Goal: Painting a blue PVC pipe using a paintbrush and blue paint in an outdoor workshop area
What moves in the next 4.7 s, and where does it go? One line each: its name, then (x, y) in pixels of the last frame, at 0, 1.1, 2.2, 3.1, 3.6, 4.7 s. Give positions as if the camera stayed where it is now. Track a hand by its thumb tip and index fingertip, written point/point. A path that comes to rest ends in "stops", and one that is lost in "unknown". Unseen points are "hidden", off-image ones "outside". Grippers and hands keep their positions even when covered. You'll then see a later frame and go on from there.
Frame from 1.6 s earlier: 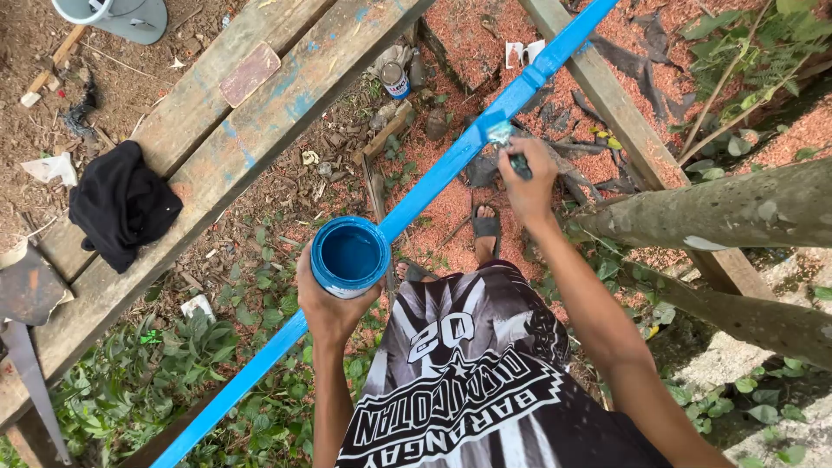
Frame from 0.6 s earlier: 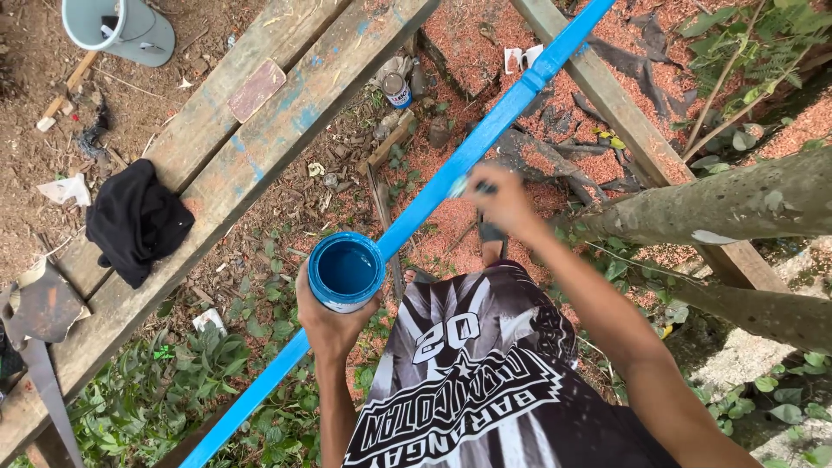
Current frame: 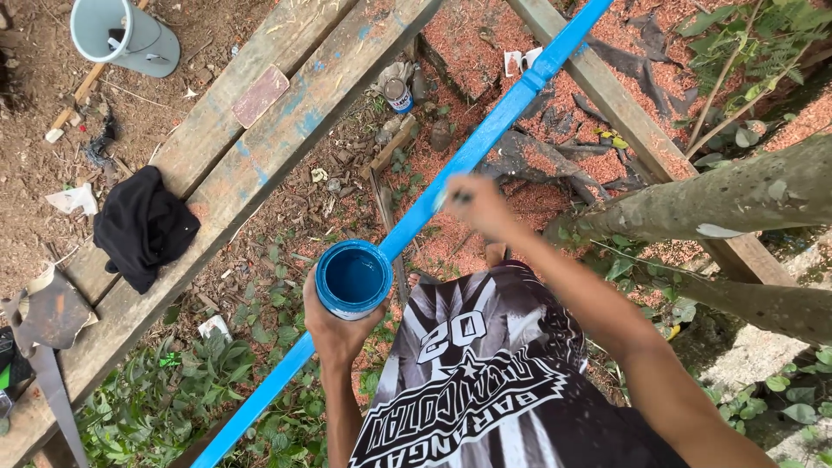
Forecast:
open can of blue paint: (354, 279) (352, 288) (385, 267) (392, 262) (359, 281) (377, 259)
paintbrush with dark handle: (449, 198) (500, 137) (436, 272) (454, 236) (461, 242) (522, 132)
left hand: (385, 301)/(314, 265) (382, 308)/(313, 274) (401, 282)/(356, 242) (412, 287)/(359, 238) (378, 309)/(326, 263) (415, 276)/(342, 243)
right hand: (446, 204)/(445, 203) (496, 134)/(496, 144) (434, 283)/(438, 282) (469, 236)/(478, 224) (482, 237)/(490, 239) (521, 136)/(525, 139)

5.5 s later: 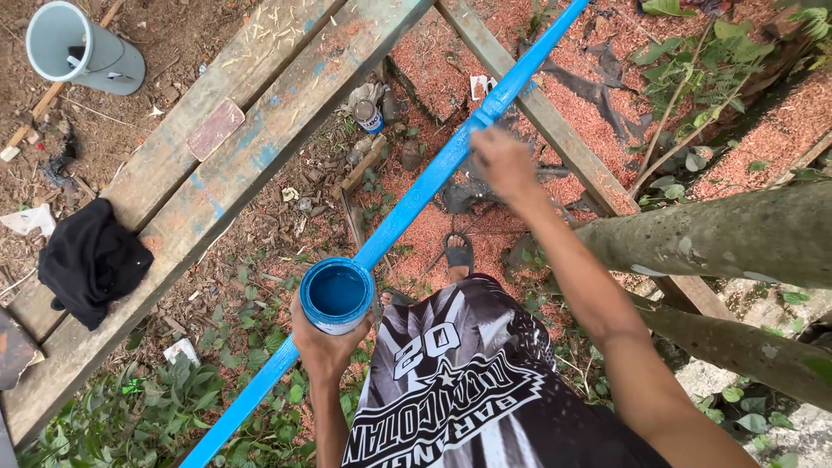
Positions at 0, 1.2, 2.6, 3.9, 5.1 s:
open can of blue paint: (337, 295) (326, 301) (316, 314) (322, 307) (278, 348)
paintbrush with dark handle: (476, 146) (451, 134) (483, 111) (437, 180) (463, 146)
left hand: (374, 313)/(302, 279) (359, 321)/(292, 290) (348, 333)/(282, 301) (354, 326)/(288, 296) (315, 368)/(240, 337)
right hand: (478, 147)/(475, 150) (458, 142)/(442, 131) (476, 113)/(475, 108) (445, 186)/(430, 184) (458, 145)/(452, 142)

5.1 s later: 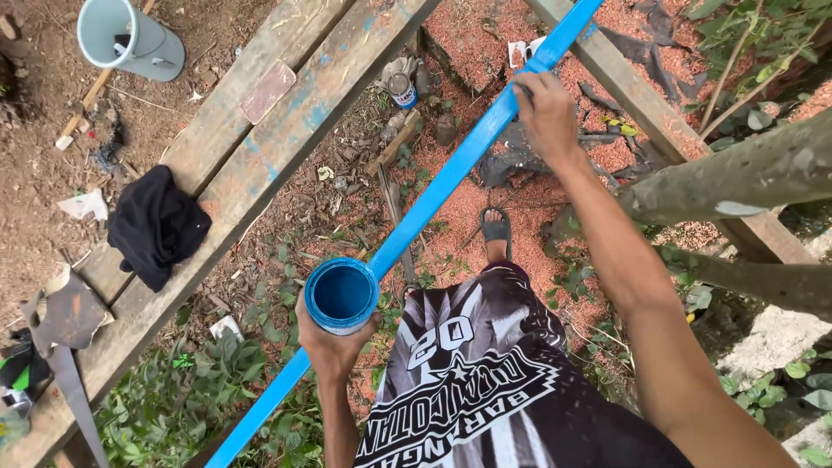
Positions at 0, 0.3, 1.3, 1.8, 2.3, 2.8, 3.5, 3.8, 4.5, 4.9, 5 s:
open can of blue paint: (342, 295) (307, 325) (339, 325) (326, 343) (306, 365) (312, 366) (306, 372) (303, 371) (287, 463) outside outside
paintbrush with dark handle: (523, 87) (396, 244) (378, 290) (409, 265) (395, 267) (392, 273) (413, 236) (372, 291) (434, 207) (337, 332) (317, 361)
left hand: (378, 315)/(305, 284) (343, 342)/(273, 315) (359, 341)/(302, 315) (348, 369)/(297, 331) (332, 384)/(272, 353) (343, 383)/(277, 356) (341, 385)/(270, 366) (337, 384)/(265, 368) (320, 460)/outside outside outside
right hand: (517, 87)/(511, 84) (401, 250)/(390, 242) (381, 272)/(381, 267) (426, 254)/(428, 256) (401, 260)/(401, 257) (394, 284)/(382, 282) (408, 240)/(409, 245) (368, 297)/(367, 293) (422, 203)/(432, 200) (337, 336)/(333, 337) (314, 370)/(314, 371)

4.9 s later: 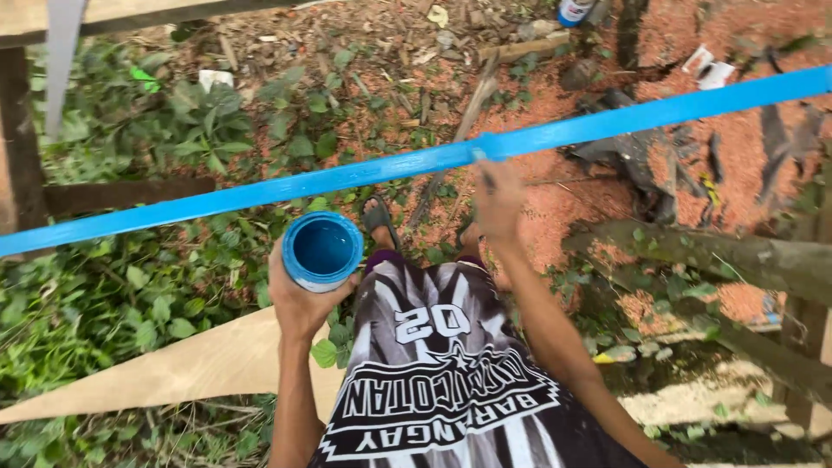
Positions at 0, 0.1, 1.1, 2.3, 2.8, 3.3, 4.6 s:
open can of blue paint: (321, 252) (303, 249) (262, 230) (295, 225) (308, 224) (258, 223) (252, 221)
paintbrush with dark handle: (484, 165) (432, 178) (355, 187) (377, 209) (426, 196) (422, 199) (478, 179)
left hand: (354, 279)/(285, 235) (333, 277)/(266, 230) (283, 259)/(222, 208) (304, 256)/(262, 197) (318, 260)/(282, 196) (277, 256)/(224, 196) (275, 255)/(216, 193)
right hand: (478, 170)/(477, 168) (423, 185)/(421, 186) (367, 180)/(358, 187) (400, 203)/(397, 208) (453, 197)/(442, 201) (416, 205)/(416, 211) (472, 179)/(466, 185)

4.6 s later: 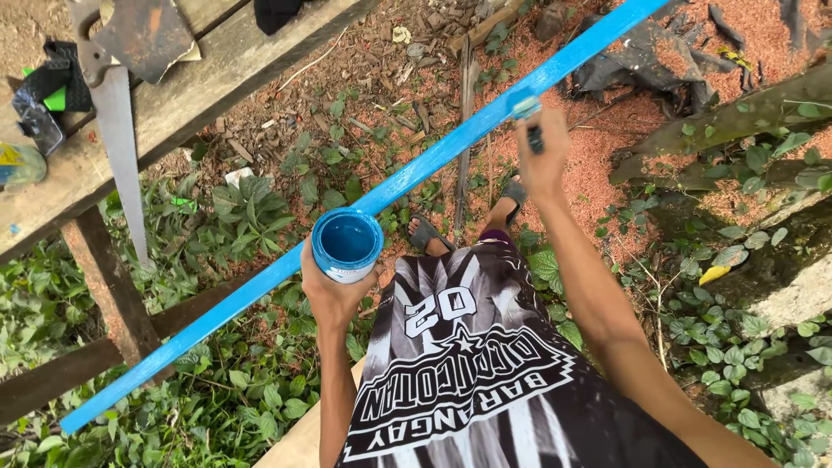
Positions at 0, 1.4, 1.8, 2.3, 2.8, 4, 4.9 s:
open can of blue paint: (347, 244) (356, 238) (341, 243) (344, 237) (333, 249) (323, 277) (436, 155)
paintbrush with dark handle: (529, 120) (493, 134) (488, 118) (399, 202) (615, 34) (538, 88) (638, 13)
left hand: (379, 267)/(308, 233) (384, 262)/(317, 223) (372, 266)/(301, 231) (376, 260)/(304, 225) (371, 269)/(295, 238) (360, 293)/(288, 272) (476, 174)/(401, 143)
right hand: (523, 123)/(521, 131) (491, 146)/(487, 150) (491, 123)/(489, 122) (402, 213)/(400, 212) (611, 32)/(605, 29) (535, 90)/(530, 84) (640, 10)/(634, 12)

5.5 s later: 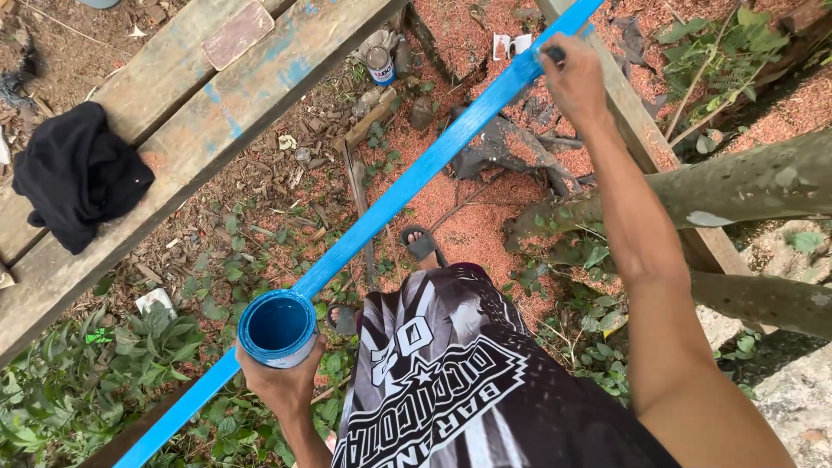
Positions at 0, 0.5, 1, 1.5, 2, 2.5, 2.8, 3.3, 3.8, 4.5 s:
open can of blue paint: (278, 329) (284, 327) (248, 419) outside outside outside outside (166, 451) (187, 466) outside
paintbrush with dark handle: (543, 58) (517, 79) (404, 184) (279, 311) outside outside outside (208, 356) (250, 280) (219, 303)
left hand: (320, 338)/(242, 328) (322, 335)/(243, 325) (285, 419)/(209, 427) outside outside outside outside (202, 445)/outside (220, 459)/outside outside
right hand: (540, 55)/(540, 54) (510, 80)/(510, 80) (400, 189)/(395, 187) (273, 311)/(269, 314) outside outside outside (198, 332)/(211, 331) (244, 268)/(249, 258) (211, 296)/(210, 287)

